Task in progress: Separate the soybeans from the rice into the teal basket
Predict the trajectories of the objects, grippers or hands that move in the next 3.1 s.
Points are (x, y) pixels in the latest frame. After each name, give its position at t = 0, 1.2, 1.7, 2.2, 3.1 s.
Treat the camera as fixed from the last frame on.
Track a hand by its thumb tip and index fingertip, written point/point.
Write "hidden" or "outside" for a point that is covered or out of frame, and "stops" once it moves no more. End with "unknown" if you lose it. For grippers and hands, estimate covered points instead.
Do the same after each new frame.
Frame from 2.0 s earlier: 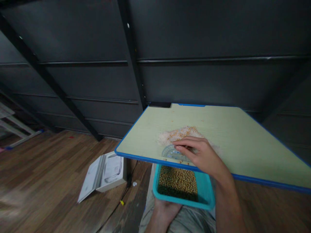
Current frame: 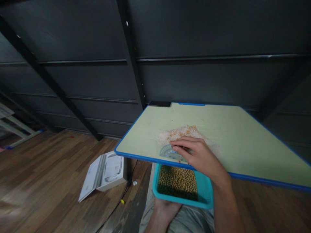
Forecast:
clear plastic protractor: (173, 153) (172, 152) (173, 149) (173, 146) (176, 146)
right hand: (176, 148)/(168, 146) (174, 148)/(167, 145) (177, 145)/(169, 142) (179, 143)/(172, 140) (180, 142)/(174, 140)

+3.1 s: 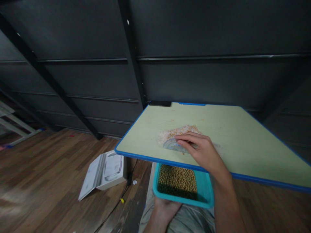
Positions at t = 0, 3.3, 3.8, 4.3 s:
clear plastic protractor: (176, 146) (183, 147) (181, 148) (179, 151)
right hand: (180, 142)/(175, 140) (187, 142)/(179, 141) (185, 143)/(178, 142) (183, 146)/(176, 146)

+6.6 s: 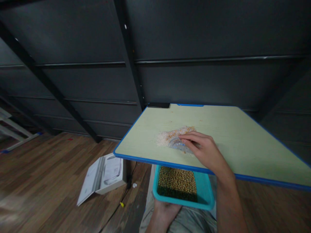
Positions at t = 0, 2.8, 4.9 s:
clear plastic protractor: (181, 145) (195, 126) (182, 140)
left hand: (170, 179)/(172, 171) (180, 197)/(175, 185) (170, 183)/(171, 174)
right hand: (185, 141)/(178, 138) (194, 123)/(192, 122) (188, 136)/(181, 134)

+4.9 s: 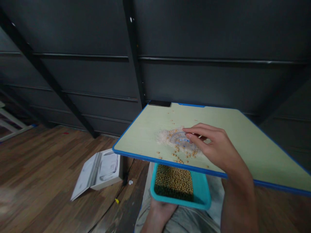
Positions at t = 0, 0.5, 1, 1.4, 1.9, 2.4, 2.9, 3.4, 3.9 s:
clear plastic protractor: (183, 140) (176, 152) (174, 150) (173, 153) (173, 155) (172, 154) (173, 143) (173, 145) (169, 154)
left hand: (168, 182)/(169, 173) (169, 178)/(170, 168) stops
right hand: (190, 136)/(182, 133) (180, 147)/(172, 144) (179, 146)/(170, 144) (177, 149)/(170, 148) (176, 151)/(168, 149) (177, 149)/(169, 148) (179, 140)/(172, 137) (177, 142)/(170, 139) (172, 149)/(165, 148)

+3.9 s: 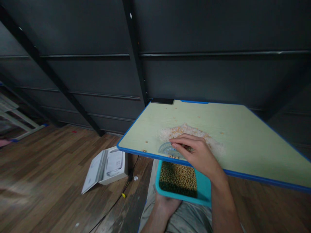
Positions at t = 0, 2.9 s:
clear plastic protractor: (173, 150) (195, 147)
right hand: (175, 146)/(169, 144) (200, 143)/(192, 142)

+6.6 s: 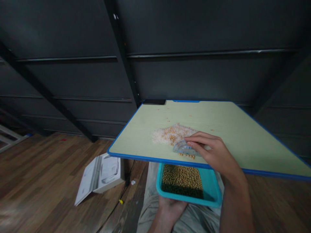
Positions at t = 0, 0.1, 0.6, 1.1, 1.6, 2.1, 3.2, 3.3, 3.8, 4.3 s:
teal plastic basket: (189, 185) (189, 185) (189, 185) (188, 185) (188, 185) (189, 184) (188, 184) (188, 184) (188, 184) (174, 185)
clear plastic protractor: (186, 148) (186, 149) (184, 153) (183, 154) (184, 152) (186, 151) (186, 140) (185, 142) (184, 142) (178, 140)
right hand: (191, 143)/(184, 143) (190, 144)/(182, 144) (188, 147)/(180, 145) (187, 148)/(180, 146) (187, 147)/(180, 145) (189, 145)/(183, 144) (192, 137)/(186, 135) (191, 138)/(185, 136) (189, 138)/(183, 136) (182, 137)/(176, 135)

